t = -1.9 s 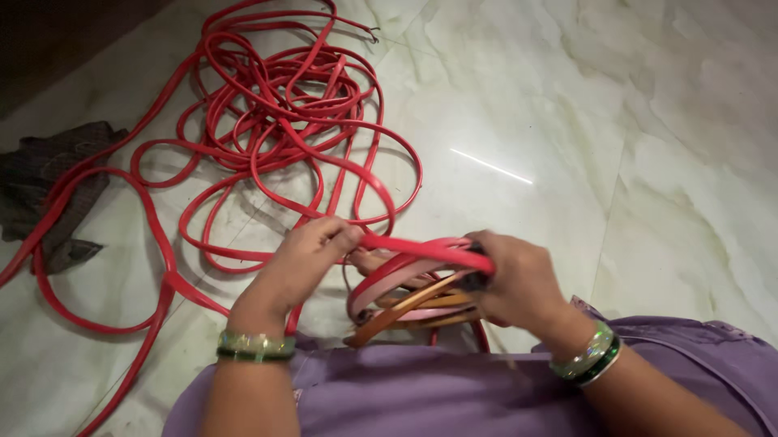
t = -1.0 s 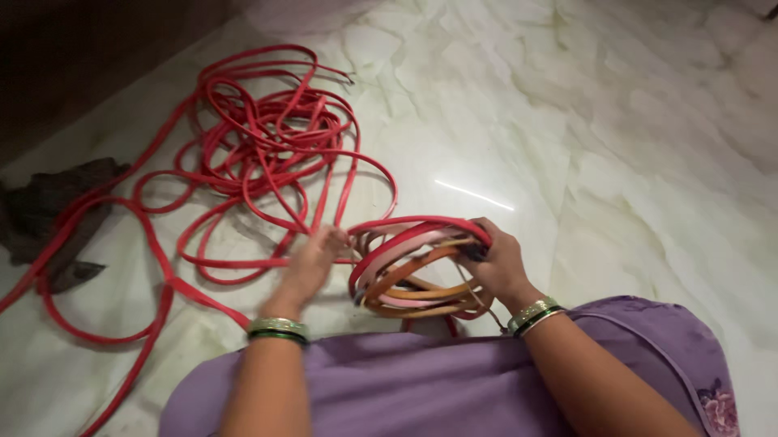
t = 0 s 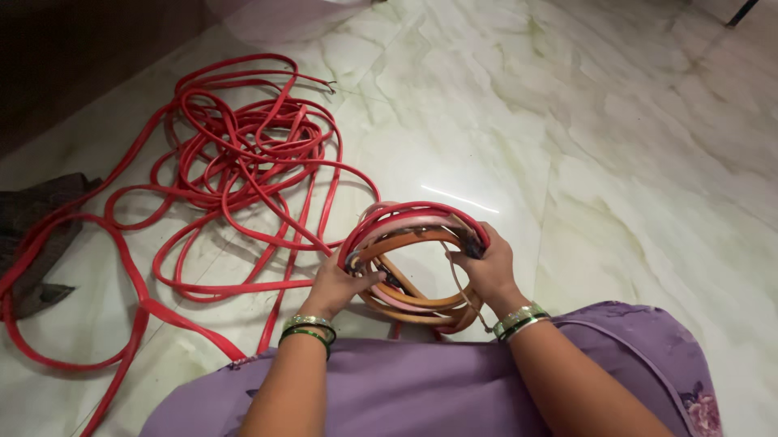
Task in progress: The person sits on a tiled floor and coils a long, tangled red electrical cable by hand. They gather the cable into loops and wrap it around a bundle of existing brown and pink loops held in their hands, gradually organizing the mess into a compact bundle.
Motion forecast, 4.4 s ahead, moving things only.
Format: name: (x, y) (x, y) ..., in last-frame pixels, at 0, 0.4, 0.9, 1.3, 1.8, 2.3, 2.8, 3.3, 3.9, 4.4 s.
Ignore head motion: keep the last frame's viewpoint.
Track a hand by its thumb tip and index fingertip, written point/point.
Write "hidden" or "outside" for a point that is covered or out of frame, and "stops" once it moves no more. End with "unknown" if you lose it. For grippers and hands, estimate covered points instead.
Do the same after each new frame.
red cable coil with pink and brown loops: (413, 262) (402, 255) (360, 254) (362, 275) (354, 285) (367, 285) (380, 300) (376, 301) (372, 281) (386, 274)
left hand: (384, 278)/(372, 241) (360, 271)/(333, 206) (326, 246)/(315, 226) (334, 267)/(327, 245) (369, 279)/(352, 253) (393, 285)/(378, 264) (402, 297)/(400, 281) (395, 289)/(397, 275) (343, 243)/(320, 238) (338, 259)/(312, 274)
right hand: (448, 254)/(460, 232) (438, 255)/(439, 226) (396, 273)/(394, 250) (417, 314)/(415, 233) (380, 312)/(351, 219) (400, 295)/(377, 221) (403, 328)/(399, 225) (409, 288)/(381, 225) (410, 279)/(425, 264) (424, 270)/(436, 261)

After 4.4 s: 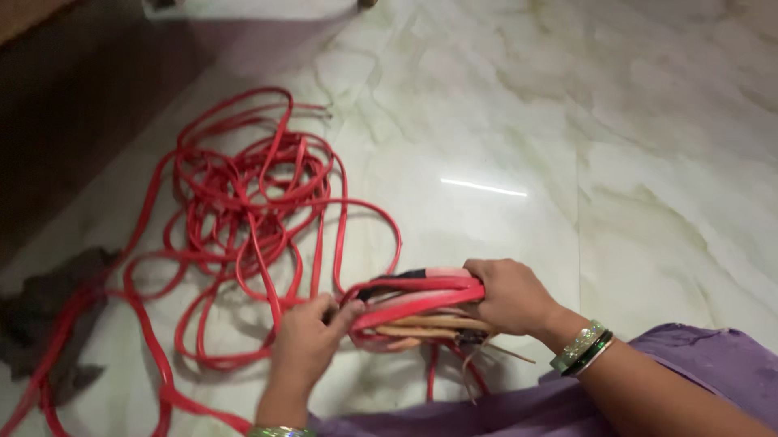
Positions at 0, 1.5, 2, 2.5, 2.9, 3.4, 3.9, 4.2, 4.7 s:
red cable coil with pink and brown loops: (416, 308) (419, 301) (348, 318) (375, 315) (391, 339) (397, 340) (397, 333) (413, 331) (432, 300)
left hand: (362, 301)/(337, 319) (386, 309)/(368, 279) (302, 312)/(295, 279) (338, 302)/(341, 288) (416, 313)/(415, 299) (431, 335)/(429, 313) (335, 290)/(318, 265) (322, 276)/(303, 302) (375, 286)/(343, 270)
right hand: (457, 299)/(468, 285) (458, 305)/(469, 287) (389, 334)/(393, 313) (404, 338)/(398, 323) (430, 359)/(409, 276) (420, 334)/(417, 268) (444, 327)/(450, 306) (460, 341)/(474, 312) (472, 297)/(481, 284)

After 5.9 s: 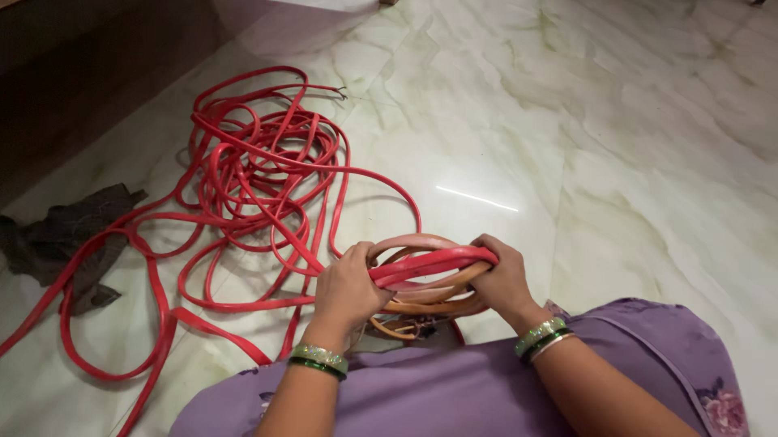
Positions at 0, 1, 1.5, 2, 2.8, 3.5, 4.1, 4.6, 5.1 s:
red cable coil with pink and brown loops: (425, 279) (393, 291) (391, 294) (396, 278) (399, 276) (387, 277) (363, 275) (368, 296) (411, 290)
left hand: (400, 281)/(375, 255) (409, 305)/(387, 250) (329, 239)/(305, 263) (335, 252)/(322, 254) (345, 286)/(340, 239) (357, 267)/(332, 233) (342, 270)/(337, 235) (400, 283)/(396, 254) (438, 312)/(427, 254)
right hand: (468, 265)/(465, 256) (413, 305)/(407, 262) (432, 300)/(427, 263) (433, 276)/(435, 245) (439, 272)/(443, 245) (429, 285)/(435, 250) (420, 319)/(408, 269) (396, 341)/(367, 230) (447, 300)/(437, 256)

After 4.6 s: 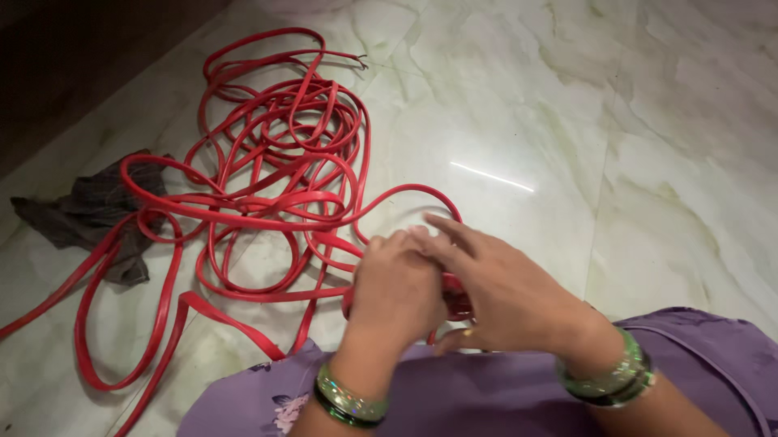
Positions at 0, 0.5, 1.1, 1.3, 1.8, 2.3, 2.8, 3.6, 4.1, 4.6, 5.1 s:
red cable coil with pink and brown loops: (407, 297) (453, 290) (441, 306) (439, 334) (448, 311) (470, 273) (474, 271) (486, 262) (471, 261) (401, 258) (421, 273)
left hand: (443, 284)/(439, 252) (495, 325)/(482, 258) (345, 246)/(323, 245) (272, 139)/(255, 145) (369, 226)/(350, 213) (320, 289)/(301, 236) (385, 241)/(391, 226) (429, 292)/(404, 243) (425, 276)/(415, 254) (360, 259)/(349, 225) (391, 265)/(393, 240)
right hand: (443, 353)/(415, 230) (493, 302)/(484, 254) (505, 310)/(488, 281) (492, 333)/(471, 301) (501, 315)/(494, 285) (512, 298)/(522, 260) (519, 278)/(523, 251) (529, 251)/(532, 230) (524, 268)/(526, 239) (443, 295)/(437, 258) (487, 317)/(494, 214)

